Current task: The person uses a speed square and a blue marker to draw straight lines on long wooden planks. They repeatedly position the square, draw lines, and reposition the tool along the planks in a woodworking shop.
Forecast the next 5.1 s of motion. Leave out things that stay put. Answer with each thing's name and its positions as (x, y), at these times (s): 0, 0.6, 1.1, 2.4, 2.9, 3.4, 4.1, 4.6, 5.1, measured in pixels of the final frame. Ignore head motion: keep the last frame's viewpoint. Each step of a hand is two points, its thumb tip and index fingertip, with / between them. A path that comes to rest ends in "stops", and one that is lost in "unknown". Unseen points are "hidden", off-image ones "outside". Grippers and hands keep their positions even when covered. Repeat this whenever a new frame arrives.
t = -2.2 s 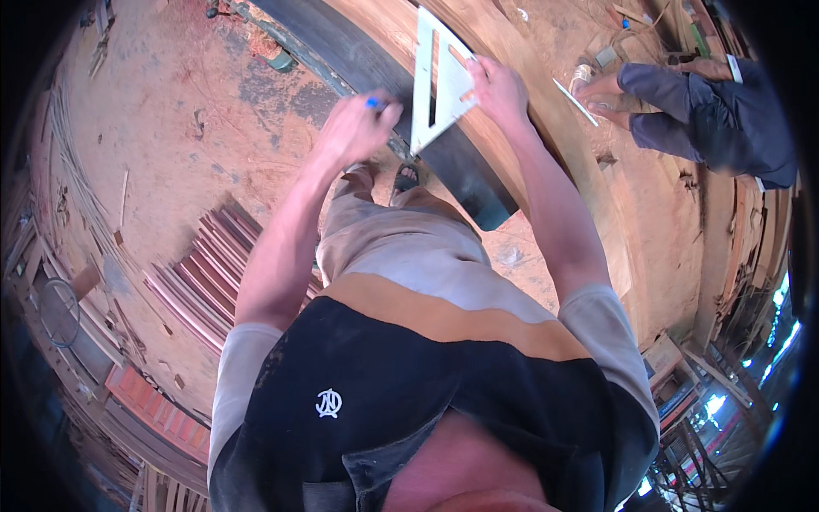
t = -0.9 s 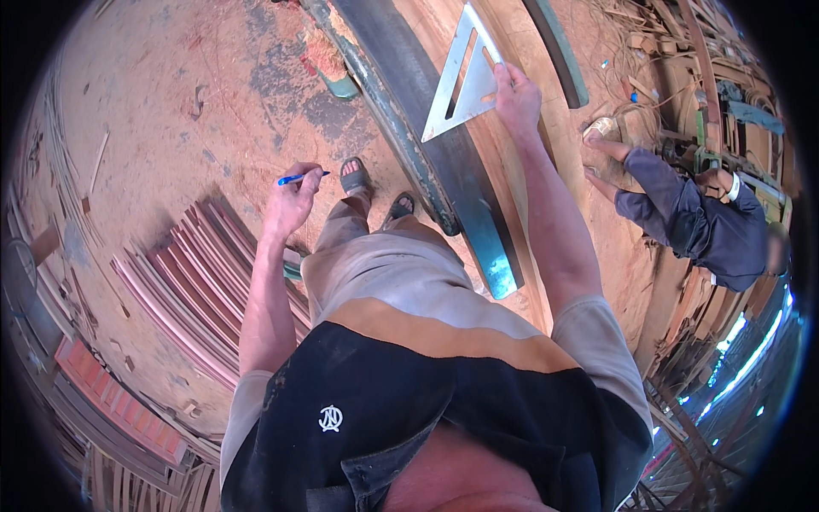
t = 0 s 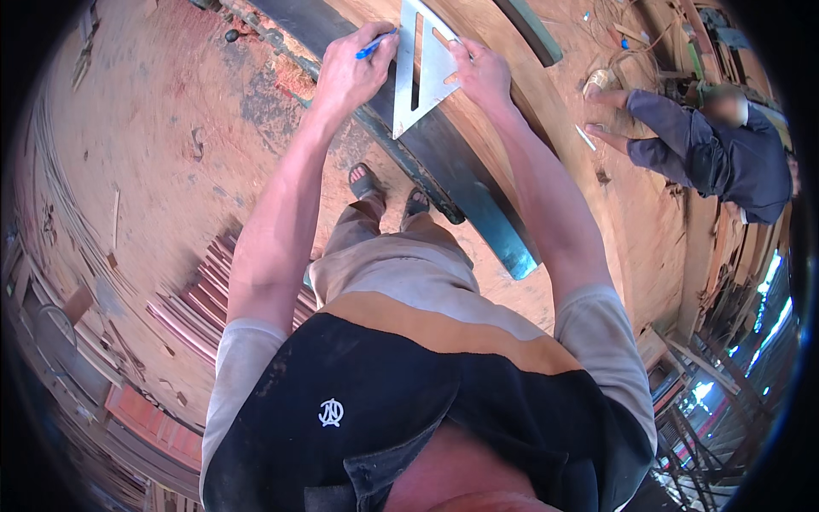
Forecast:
metal triangular speed square: (424, 61) (421, 65) (468, 227) (570, 292) (569, 292) (568, 294) stops
blue marker pen: (371, 47) (374, 71) (366, 207) (485, 326) (485, 353) (492, 355) (538, 341) (556, 322) (554, 324)
left hand: (395, 34)/(390, 27) (391, 75)/(383, 80) (390, 199)/(384, 183) (498, 325)/(495, 318) (497, 351)/(491, 344) (505, 351)/(499, 344) (551, 341)/(547, 329) (569, 326)/(565, 311) (553, 334)/(549, 323)
right hand: (452, 44)/(455, 39) (451, 44)/(456, 40) (488, 226)/(491, 207) (589, 289)/(586, 278) stops

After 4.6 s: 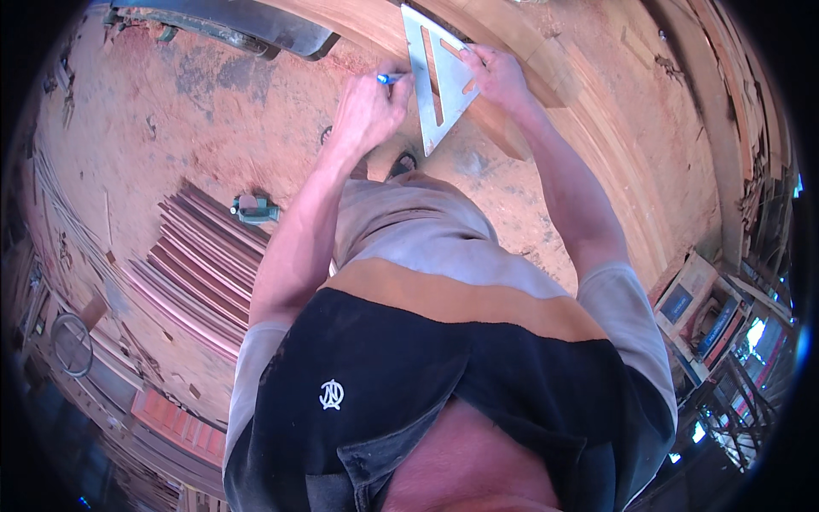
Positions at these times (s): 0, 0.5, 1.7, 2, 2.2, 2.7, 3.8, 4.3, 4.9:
metal triangular speed square: (439, 77) (439, 77) (343, 20) (350, 24) (352, 24) (354, 26) (348, 25) (459, 93) (448, 84)
blue marker pen: (388, 79) (407, 98) (270, 85) (260, 109) (245, 112) (251, 95) (346, 52) (289, 130) (328, 114)
left hand: (412, 73)/(405, 64) (410, 114)/(403, 103) (286, 88)/(286, 92) (269, 89)/(283, 106) (256, 92)/(272, 110) (270, 76)/(281, 84) (369, 45)/(369, 41) (310, 116)/(314, 108) (353, 107)/(355, 98)
right hand: (465, 52)/(464, 48) (464, 51)/(466, 45) (413, 17)/(417, 9) (423, 21)/(426, 17) (425, 21)/(427, 16) (424, 24)/(426, 18) (418, 25)/(423, 19) (525, 107)/(522, 100) (518, 101)/(517, 92)

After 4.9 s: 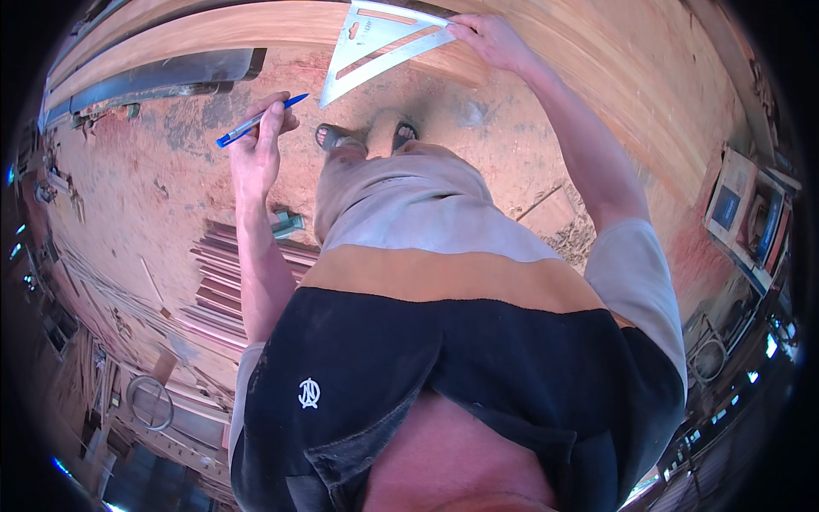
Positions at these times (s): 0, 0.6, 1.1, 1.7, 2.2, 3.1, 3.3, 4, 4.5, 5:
metal triangular speed square: (375, 44) (378, 39) (374, 44) (374, 44) (374, 39) outside outside outside stops
blue marker pen: (261, 119) (304, 89) (448, 71) (458, 74) (422, 69) (262, 180) (240, 207) (175, 214) (209, 113) hidden
left hand: (276, 104)/(282, 95) (327, 78)/(333, 68) (466, 67)/(468, 46) (464, 63)/(470, 46) (433, 61)/(431, 53) (266, 169)/(275, 170) (244, 196)/(256, 195) (179, 207)/(168, 194) (215, 122)/(200, 86) (268, 144)/(267, 115)
right hand: (448, 29)/(450, 22) (445, 29)/(445, 22) (449, 32)/(445, 28) (453, 35)/(457, 33) (451, 34)/(457, 32) outside outside (220, 49)/(228, 52) (214, 127)/(221, 111) unknown

